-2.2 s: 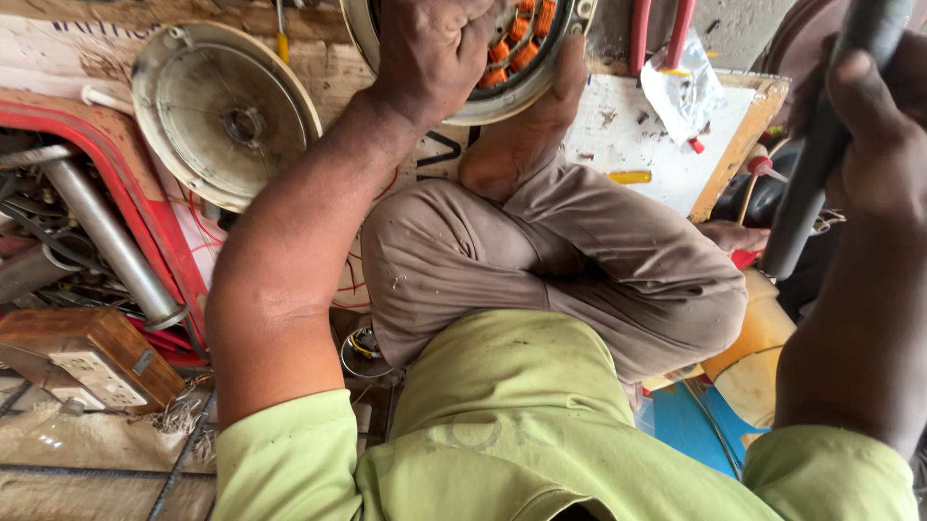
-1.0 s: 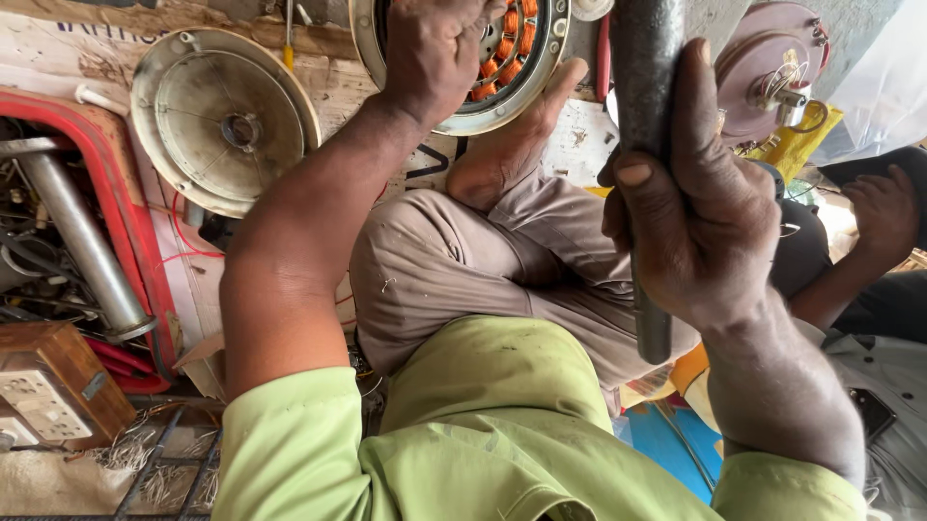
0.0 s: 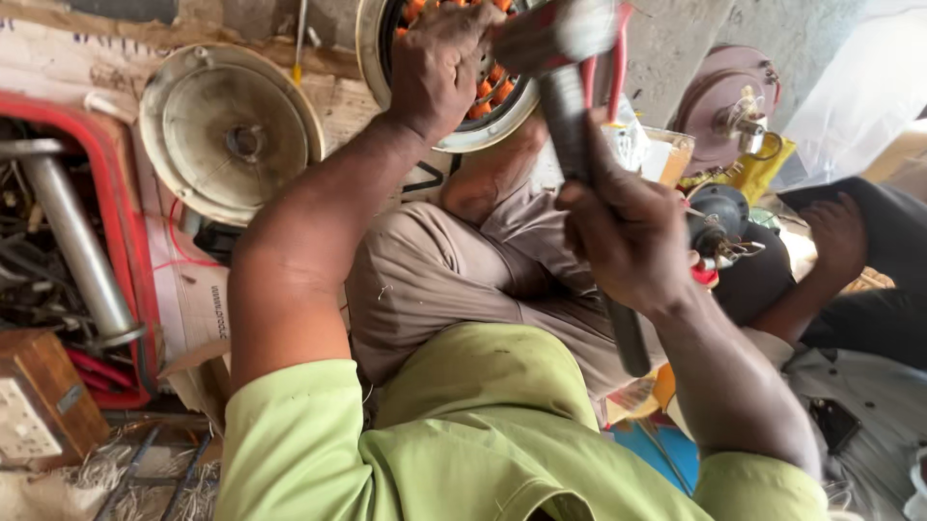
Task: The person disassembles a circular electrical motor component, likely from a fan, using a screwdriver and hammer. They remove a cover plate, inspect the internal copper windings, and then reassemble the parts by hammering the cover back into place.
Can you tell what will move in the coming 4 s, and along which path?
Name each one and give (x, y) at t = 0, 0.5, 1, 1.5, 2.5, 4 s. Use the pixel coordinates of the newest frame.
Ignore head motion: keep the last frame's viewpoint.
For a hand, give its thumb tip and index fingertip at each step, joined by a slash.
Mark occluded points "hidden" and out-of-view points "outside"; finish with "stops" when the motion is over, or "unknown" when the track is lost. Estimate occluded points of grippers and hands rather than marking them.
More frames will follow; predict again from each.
hammer with dark metal handle: (575, 145) (605, 146) (575, 162) (580, 145) (569, 153) (571, 157)
fan motor with copper windings: (463, 55) (469, 64) (455, 73) (456, 70) stops
yellow-handled screwdriver: hidden (507, 38) (489, 58) (489, 47) stops
right hand: (582, 204)/(589, 136) (592, 183)/(622, 101) (573, 191)/(586, 116) (575, 181)/(602, 103) (564, 179)/(588, 99) (562, 172)/(580, 93)

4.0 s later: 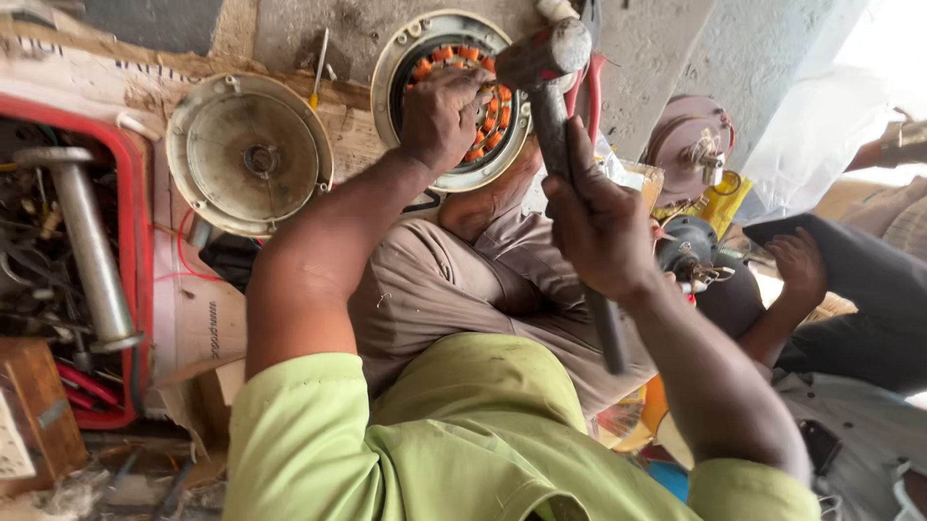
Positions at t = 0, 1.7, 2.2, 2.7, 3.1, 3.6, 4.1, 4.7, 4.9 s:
hammer with dark metal handle: (561, 166) (579, 177) (623, 227) (676, 98) stops
fan motor with copper windings: (455, 98) (446, 111) (454, 102) (463, 92) (458, 85) (475, 90) (563, 159) (504, 39) (494, 37)
yellow-handled screwdriver: (485, 85) (478, 87) (456, 60) (428, 25) outside (349, 71) (303, 168) (355, 1) outside
right hand: (551, 184)/(564, 117) (592, 194)/(612, 132) (623, 190)/(617, 175) (540, 119)/(560, 93) (487, 76)/(503, 30) (512, 106)/(535, 42) (645, 166)/(672, 149) (543, 60)/outside (533, 43)/outside

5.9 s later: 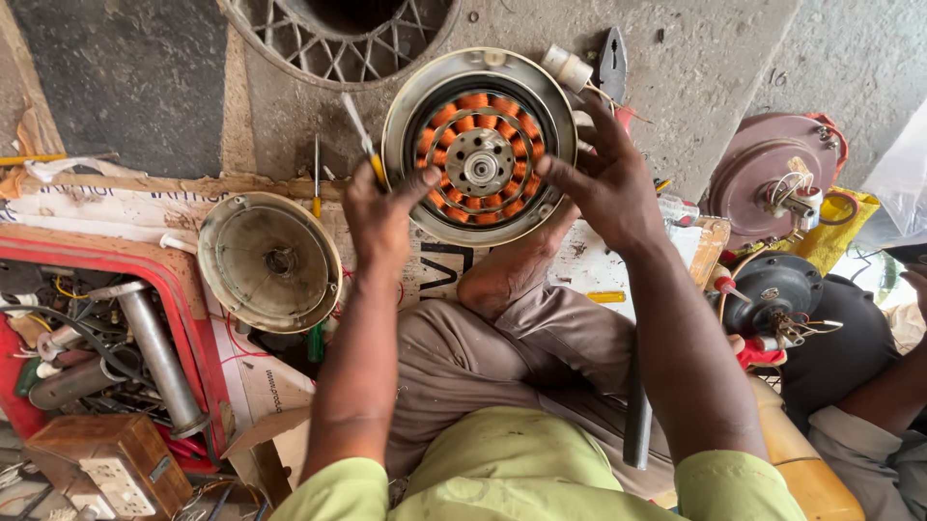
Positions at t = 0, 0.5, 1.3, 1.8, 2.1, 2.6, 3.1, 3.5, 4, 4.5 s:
hammer with dark metal handle: (639, 398) (639, 398) (639, 398) (639, 398) (639, 398) (639, 398) (654, 305) (695, 312) (606, 286) (588, 280)
yellow-handled screwdriver: (366, 145) (383, 111) (465, 114) (498, 129) (510, 141) (497, 158) (491, 137) (490, 136) (500, 153) (506, 153)
left hand: (431, 171)/(406, 164) (412, 121)/(410, 101) (494, 131)/(496, 102) (510, 139)/(523, 121) (521, 151)/(531, 131) (517, 156)/(525, 134) (507, 143)/(510, 116) (501, 150)/(497, 125) (517, 158)/(513, 135) (501, 139)/(498, 121)
right hand: (539, 168)/(576, 111) (539, 176)/(590, 81) (536, 174)/(594, 93) (535, 174)/(595, 93) (536, 175)/(597, 92) (528, 176)/(593, 94) (640, 221)/(692, 188) (676, 274)/(710, 220) (576, 326)/(597, 261) (569, 322)/(581, 260)

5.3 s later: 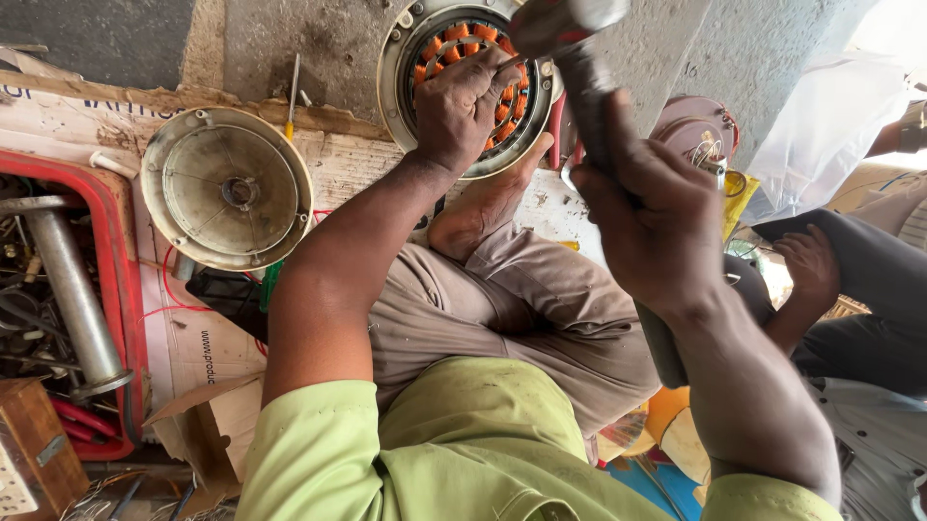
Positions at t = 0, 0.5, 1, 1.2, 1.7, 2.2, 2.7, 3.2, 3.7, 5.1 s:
hammer with dark metal handle: (605, 145) (625, 160) (606, 168) (671, 157) (652, 162) (618, 163) (608, 175) (595, 165) (606, 154) (580, 257)
fan motor with copper windings: (466, 87) (466, 87) (466, 87) (466, 87) (466, 87) (466, 87) (466, 87) (466, 87) (466, 87) (403, 80)
left hand: (514, 71)/(512, 56) (511, 68)/(509, 52) (525, 71)/(517, 59) (521, 70)/(513, 55) (522, 69)/(519, 54) (527, 71)/(519, 65) (523, 69)/(520, 62) (526, 73)/(517, 59) (513, 76)/(513, 68) outside
right hand: (587, 170)/(606, 94) (600, 193)/(635, 121) (582, 179)/(614, 101) (612, 182)/(638, 113) (617, 205)/(667, 127) (589, 190)/(620, 110) (592, 215)/(625, 144) (577, 191)/(606, 108) (593, 206)/(630, 126) (455, 140)/(483, 107)

